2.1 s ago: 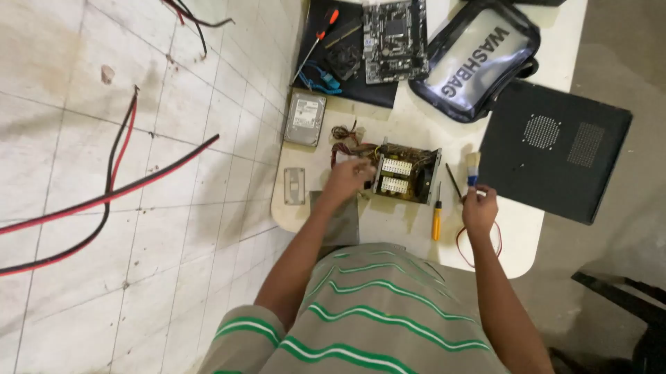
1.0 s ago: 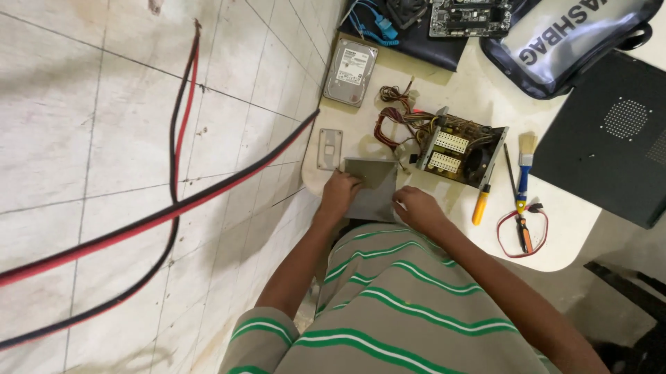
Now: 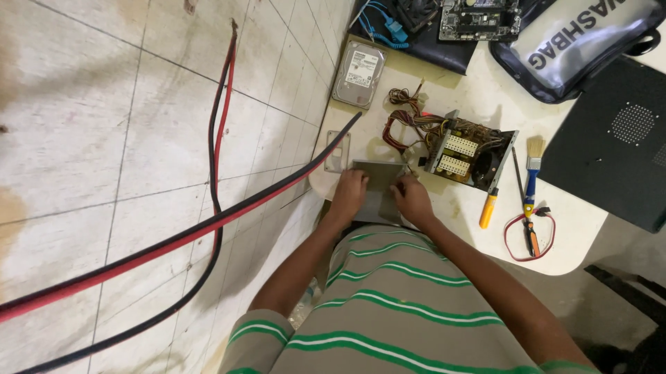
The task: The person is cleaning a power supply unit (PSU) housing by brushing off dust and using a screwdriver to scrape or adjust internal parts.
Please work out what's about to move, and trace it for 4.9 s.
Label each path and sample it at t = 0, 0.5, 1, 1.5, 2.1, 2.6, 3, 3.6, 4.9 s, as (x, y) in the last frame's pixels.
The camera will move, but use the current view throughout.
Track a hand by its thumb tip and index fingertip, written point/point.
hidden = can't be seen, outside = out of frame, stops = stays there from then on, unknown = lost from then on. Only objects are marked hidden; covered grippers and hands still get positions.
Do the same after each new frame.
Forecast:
blue and yellow paintbrush: (532, 175) (532, 175) (532, 175) (532, 175) (532, 175) (535, 177) (555, 179) (393, 200) (366, 207)
left hand: (366, 177)/(364, 176) (426, 191)/(426, 192) (432, 188)/(431, 192) (388, 183)/(384, 178) (379, 182)/(377, 179) (431, 190)/(431, 189) (393, 192)/(392, 191) (369, 206)/(361, 209) (334, 202)/(338, 205)
right hand: (392, 185)/(396, 185) (440, 192)/(441, 193) (448, 198)/(451, 197) (469, 208)/(470, 212) (497, 213)/(487, 223) (522, 209)/(545, 208) (553, 207)/(554, 202) (411, 210)/(412, 204) (386, 207)/(376, 208)

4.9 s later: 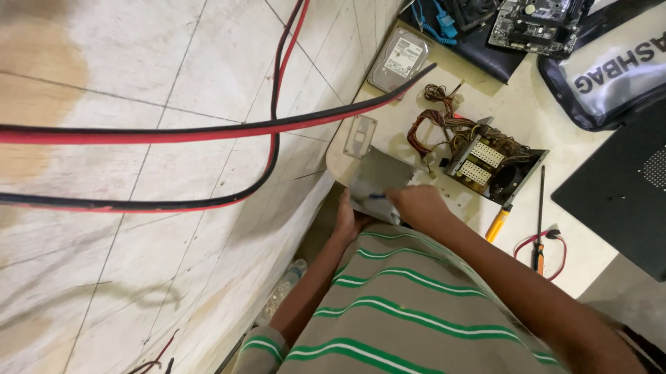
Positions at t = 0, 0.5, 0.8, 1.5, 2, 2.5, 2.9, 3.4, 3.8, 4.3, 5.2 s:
grey metal PSU cover: (380, 184) (375, 177) (364, 157) (381, 157) (373, 150) (385, 167) (388, 170) (388, 164) (375, 154) (376, 156) (384, 157)
blue and yellow paintbrush: (379, 195) (376, 192) (385, 189) (416, 185) (397, 184) (410, 190) (405, 196) (399, 201) (433, 168) (430, 160) (404, 173)
left hand: (347, 184)/(348, 189) (343, 186)/(342, 189) (341, 169)/(328, 165) (350, 169)/(343, 162) (358, 173)/(333, 169) (359, 177)/(359, 168) (359, 171)/(362, 157) (358, 164)/(355, 157) (357, 167)/(352, 161) (358, 176)/(350, 165) (365, 182)/(364, 167)
right hand: (399, 198)/(389, 197) (393, 203)/(388, 193) (402, 196)/(399, 189) (434, 195)/(431, 189) (419, 195)/(413, 194) (425, 199)/(432, 197) (419, 202)/(422, 200) (412, 204)/(418, 202) (444, 178)/(445, 176) (444, 168)/(446, 166) (425, 183)/(423, 177)

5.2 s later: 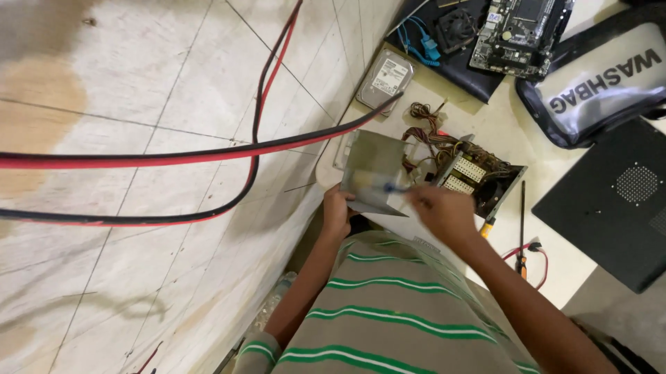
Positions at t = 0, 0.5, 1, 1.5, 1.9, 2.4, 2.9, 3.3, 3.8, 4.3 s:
grey metal PSU cover: (373, 171) (380, 170) (378, 172) (372, 170) (383, 176) (370, 166) (388, 182) (376, 168) (381, 174) (385, 176)
blue and yellow paintbrush: (389, 187) (382, 193) (392, 174) (426, 170) (413, 172) (440, 169) (459, 166) (490, 170) (437, 179) (453, 175)
left hand: (353, 196)/(353, 181) (366, 191)/(361, 185) (359, 200)/(362, 184) (356, 200)/(360, 180) (364, 207)/(374, 192) (353, 198)/(357, 179) (379, 193)/(390, 168) (341, 158)/(390, 139) (352, 162)/(393, 151) (356, 171)/(398, 157)
right hand: (409, 197)/(408, 191) (400, 201)/(399, 197) (405, 186)/(408, 183) (435, 184)/(439, 187) (422, 180)/(426, 183) (449, 184)/(445, 194) (431, 206)/(439, 200) (491, 194)/(493, 210) (450, 199)/(452, 189) (468, 188)/(464, 180)

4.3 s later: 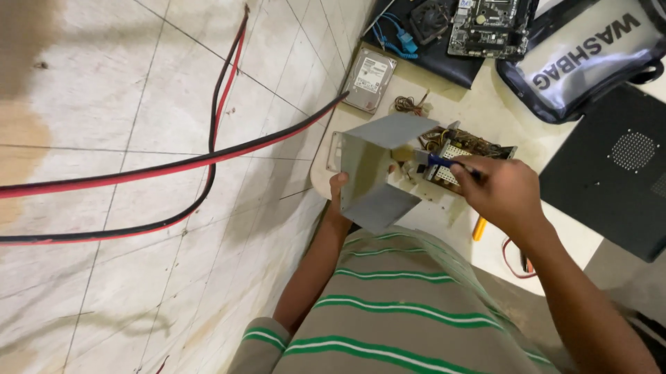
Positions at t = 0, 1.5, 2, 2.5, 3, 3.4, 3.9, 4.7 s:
grey metal PSU cover: (373, 169) (379, 165) (373, 166) (386, 172) (397, 169) (385, 153) (387, 159) (381, 155)
blue and yellow paintbrush: (439, 161) (403, 203) (436, 159) (431, 155) (438, 144) (443, 122) (415, 135) (441, 132)
left hand: (343, 168)/(384, 149) (355, 169)/(388, 149) (340, 157)/(380, 143) (357, 160)/(397, 147) (367, 160)/(411, 150) (357, 153)/(394, 149) (365, 153)/(392, 156) (358, 150)/(390, 146)
right hand: (455, 172)/(450, 165) (426, 213)/(422, 201) (450, 179)/(453, 179) (449, 170)/(443, 159) (450, 159)/(448, 150) (455, 138)/(458, 140) (428, 146)/(431, 143) (449, 149)/(453, 146)

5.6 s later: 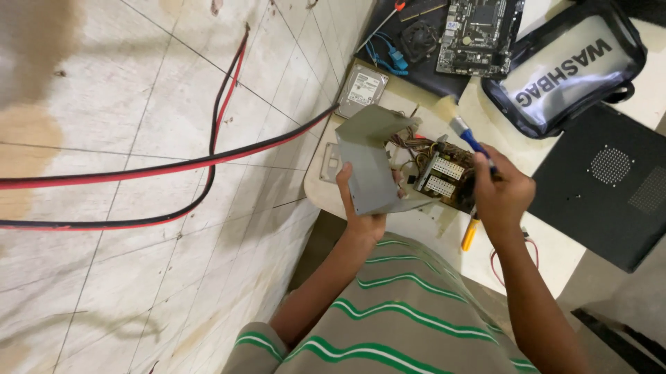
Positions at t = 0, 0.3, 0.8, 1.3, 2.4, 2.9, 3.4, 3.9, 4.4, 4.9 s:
grey metal PSU cover: (369, 164) (378, 165) (378, 168) (384, 179) (381, 176) (383, 172) (387, 164) (392, 170) (405, 174) (404, 180)
blue and yellow paintbrush: (466, 135) (464, 139) (475, 141) (445, 147) (452, 145) (459, 142) (470, 144) (470, 143) (428, 162) (430, 161)
left hand: (344, 162)/(379, 155) (351, 161)/(389, 158) (356, 164)/(386, 153) (362, 169)/(393, 163) (356, 171)/(393, 158) (357, 172)/(387, 150) (359, 161)/(386, 154) (362, 157)/(396, 164) (376, 154)/(413, 160) (375, 167)/(405, 171)
right hand: (478, 155)/(478, 148) (474, 156)/(474, 146) (487, 157)/(486, 153) (467, 157)/(461, 154) (476, 139)/(466, 136) (474, 143)/(468, 139) (477, 161)/(475, 153) (476, 162)/(474, 154) (441, 175)/(434, 170) (444, 174)/(434, 164)

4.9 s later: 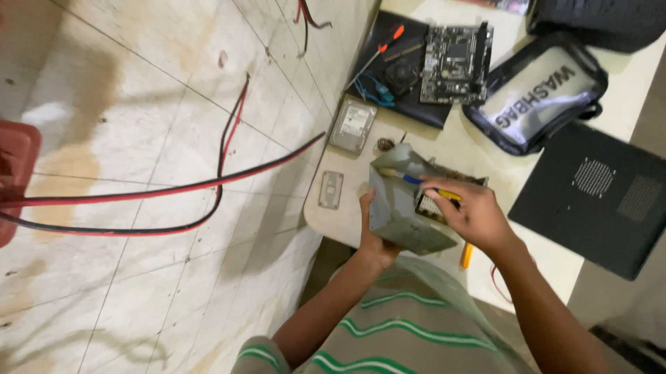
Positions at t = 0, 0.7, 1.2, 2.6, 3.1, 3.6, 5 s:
grey metal PSU cover: (398, 203) (389, 199) (379, 194) (409, 198) (408, 202) (397, 200) (393, 200)
blue and yellow paintbrush: (416, 182) (425, 184) (418, 212) (449, 223) (469, 209) (432, 217) (418, 197)
left hand: (369, 191)/(398, 194) (370, 186)/(400, 181) (354, 190)/(396, 170) (384, 226)/(404, 168) (377, 229)/(403, 172) (374, 208)/(393, 179) (361, 189)/(400, 176)
right hand: (430, 193)/(421, 185) (432, 197)/(423, 188) (430, 208)/(427, 206) (476, 214)/(468, 213) (478, 204)/(472, 203) (450, 225)/(448, 219) (429, 214)/(429, 212)

